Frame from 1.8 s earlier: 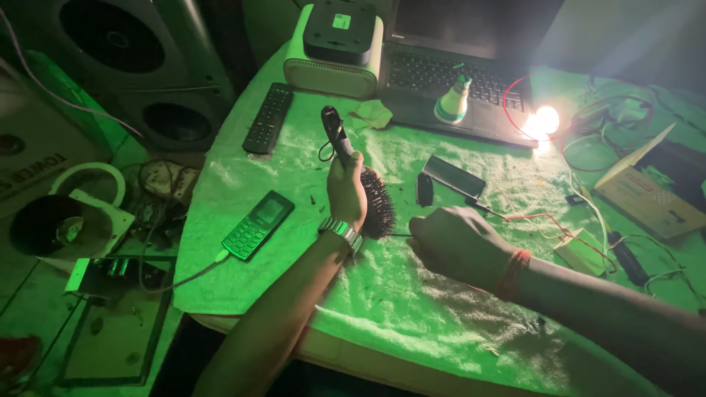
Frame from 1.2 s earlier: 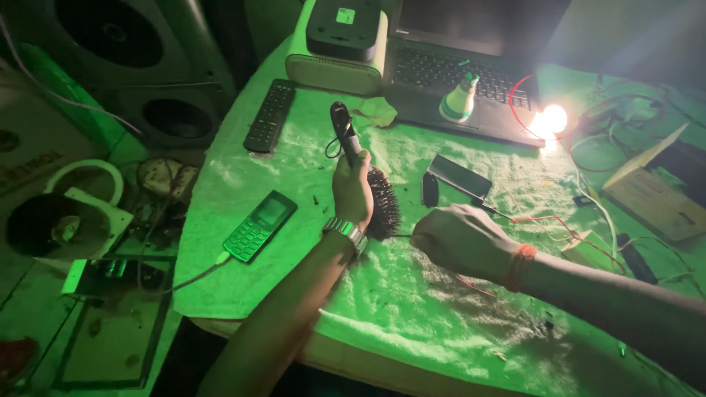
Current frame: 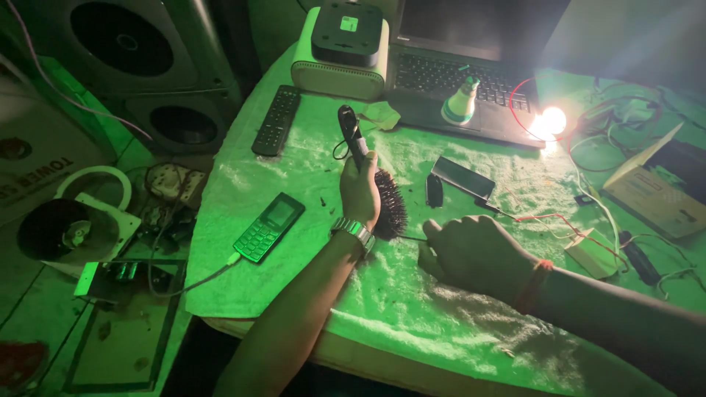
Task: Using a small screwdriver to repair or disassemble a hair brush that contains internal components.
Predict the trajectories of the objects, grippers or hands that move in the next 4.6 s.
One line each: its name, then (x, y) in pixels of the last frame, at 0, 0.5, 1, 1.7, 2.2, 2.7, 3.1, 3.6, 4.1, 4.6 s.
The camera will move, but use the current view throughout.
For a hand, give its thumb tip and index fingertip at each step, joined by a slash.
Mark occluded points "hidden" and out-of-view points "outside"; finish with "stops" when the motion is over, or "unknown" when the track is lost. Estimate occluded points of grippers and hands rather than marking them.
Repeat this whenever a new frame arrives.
black hair brush body with wrist loop: (361, 162) (358, 163) (359, 161) (360, 162) (363, 163) (364, 164) (365, 164) (368, 157) (384, 166) (408, 177)
bristled hair brush half with silver neck: (387, 202) (388, 202) (389, 202) (390, 203) (395, 204) (396, 204) (397, 204) (414, 190) (426, 188) (465, 193)
small black-handled screwdriver: (429, 241) (429, 241) (429, 242) (439, 241) (450, 238) (442, 246) (444, 242) (463, 224) (477, 216) hidden
left hand: (371, 152)/(377, 160) (370, 156)/(374, 158) (369, 155)/(373, 161) (370, 156)/(373, 162) (373, 158)/(378, 163) (372, 157)/(378, 163) (373, 157)/(378, 163) (376, 150)/(379, 150) (366, 159)/(382, 155) (399, 164)/(409, 153)
right hand: (426, 258)/(426, 229) (435, 251)/(415, 235) (423, 247)/(431, 226) (428, 249)/(421, 227) (441, 257)/(431, 232) (431, 261)/(435, 231) (428, 266)/(432, 233) (440, 235)/(440, 225) (445, 223)/(450, 182) (471, 199)/(456, 188)

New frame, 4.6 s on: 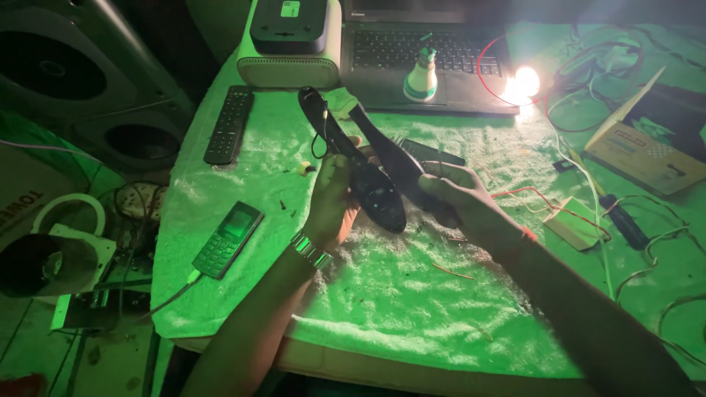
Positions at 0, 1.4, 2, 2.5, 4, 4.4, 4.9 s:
black hair brush body with wrist loop: (356, 168) (342, 166) (380, 188) (382, 237) (354, 210) stops
bristled hair brush half with silver neck: (414, 180) (470, 172) (495, 177) stops
small black-handled screwdriver: hidden (489, 173) (461, 171) (433, 184) (468, 209) (461, 208) (454, 204)
left hand: (341, 156)/(356, 141) (315, 156)/(345, 135) (386, 209)/(366, 165) (405, 224)/(409, 181) (327, 151)/(369, 166) stops
right hand: (424, 184)/(411, 172) (464, 186)/(483, 147) (441, 165)/(425, 160) (405, 187)/(405, 159) (453, 226)/(453, 219) (448, 224)/(448, 219) (438, 216)/(442, 210)

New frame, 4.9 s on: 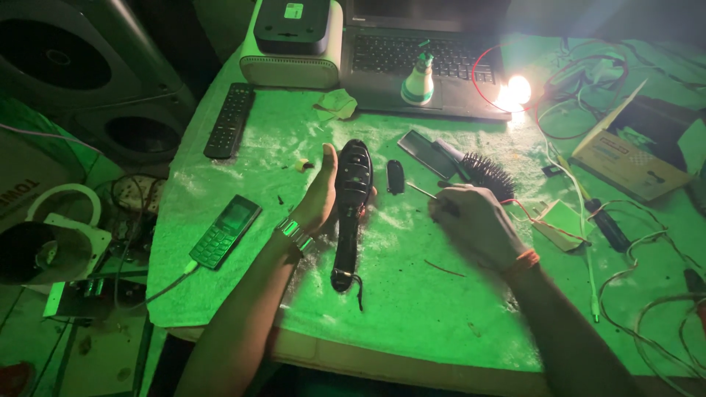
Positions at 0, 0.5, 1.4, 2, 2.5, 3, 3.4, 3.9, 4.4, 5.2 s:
black hair brush body with wrist loop: (351, 205) (359, 196) (354, 182) (354, 181) (355, 181) (357, 184) (352, 185) (348, 182) (351, 182) (345, 176)
small black-handled screwdriver: (445, 203) (433, 192) (410, 221) (409, 220) (414, 227) (414, 227) (411, 229) (417, 218) (424, 217) (413, 219)
left hand: (323, 147)/(367, 170) (332, 152)/(360, 152) (329, 161)/(354, 146) (330, 161)/(353, 141) (330, 155)/(355, 139) (330, 154)/(355, 143) (322, 155)/(352, 149) (321, 153)/(347, 145) stops
right hand: (429, 214)/(433, 209) (430, 204)/(425, 184) (407, 232)/(407, 216) (408, 233)/(407, 216) (441, 210)/(462, 196) (421, 239)/(429, 210) (412, 240)/(410, 226) (417, 228)/(416, 213) (427, 226)/(427, 209) (421, 235)/(416, 213)

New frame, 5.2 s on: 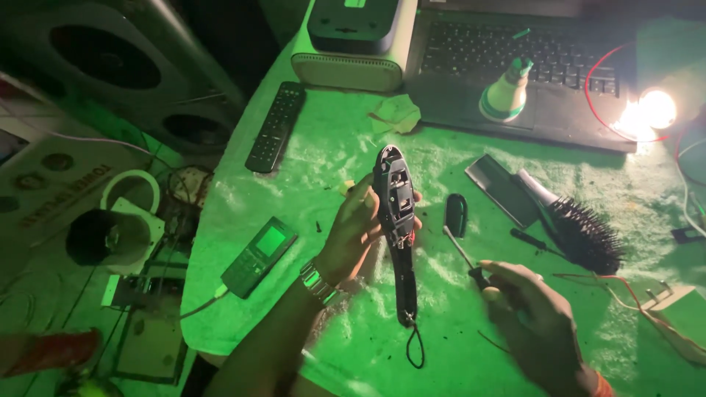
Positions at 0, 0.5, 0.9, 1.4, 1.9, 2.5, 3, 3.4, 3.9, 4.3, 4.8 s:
black hair brush body with wrist loop: (398, 223) (398, 225) (411, 256) (397, 277) (399, 283) stops
small black-handled screwdriver: (480, 276) (516, 297) (517, 297) (509, 270) (513, 263) (474, 305) (468, 305) (464, 305) (463, 309) (464, 309) (484, 272)
left hand: (372, 194)/(401, 177) (369, 194)/(399, 176) (394, 207)/(419, 220) (395, 218)/(412, 196) (405, 233)/(418, 206) (406, 234)/(418, 206) (408, 235)/(418, 207) (406, 234)/(420, 206) (408, 235)/(418, 207) (407, 239)/(418, 209) (409, 241)/(418, 208)
right hand: (488, 298)/(485, 269) (563, 332)/(524, 292) (558, 318)/(508, 300) (499, 298)/(495, 256) (492, 259)/(486, 250) (458, 295)/(457, 291) (453, 294)/(448, 289) (450, 297)/(445, 291) (451, 297)/(446, 292) (448, 299)/(446, 291) (462, 282)/(463, 280)

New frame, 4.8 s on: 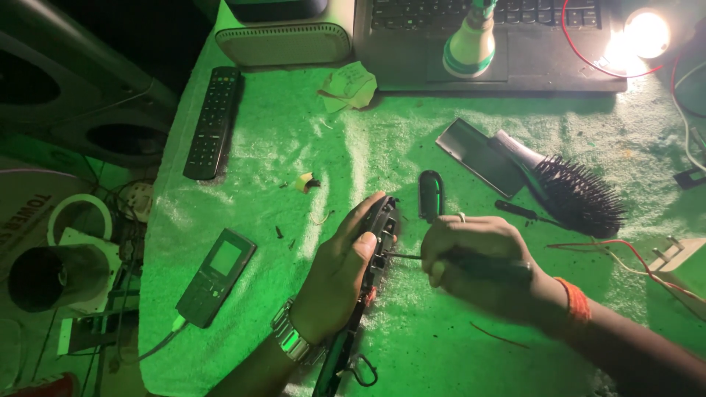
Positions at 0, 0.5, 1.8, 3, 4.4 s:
small black-handled screwdriver: (455, 260) (460, 289) (450, 272) (591, 197) (425, 304)
left hand: (369, 237)/(377, 196) (366, 232)/(378, 194) (362, 229)/(377, 195) (361, 225)/(377, 194) (353, 223)/(371, 195)
right hand: (433, 275)/(434, 273) (446, 277)/(442, 279) (443, 272)/(423, 279) (618, 198)/(568, 215) (409, 312)/(398, 297)

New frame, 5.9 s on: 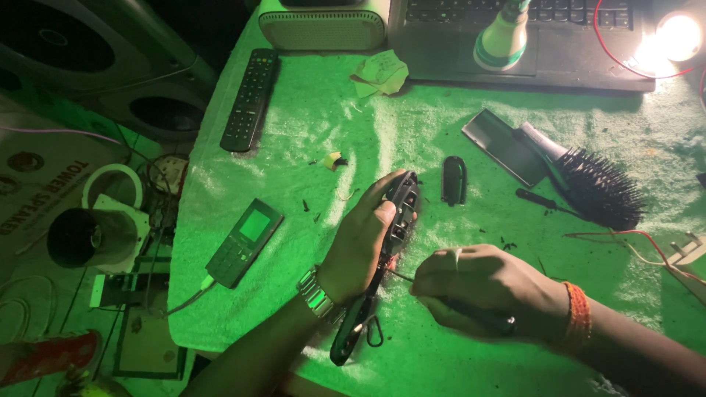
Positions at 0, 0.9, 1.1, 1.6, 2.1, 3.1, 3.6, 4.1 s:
small black-handled screwdriver: (448, 299) (454, 310) (449, 314) (447, 326) (440, 326) (447, 330) (457, 312) (451, 308)
left hand: (387, 205)/(403, 173) (389, 204)/(404, 176) (389, 205)/(404, 176) (385, 204)/(407, 172) (366, 194)/(408, 190) (374, 199)/(406, 169) stops
right hand: (428, 297)/(420, 294) (433, 311)/(425, 297) (433, 319)/(420, 303) (427, 322)/(418, 310) (438, 336)/(425, 322) (434, 327)/(422, 311) (433, 299)/(429, 299) (431, 301)/(425, 298)

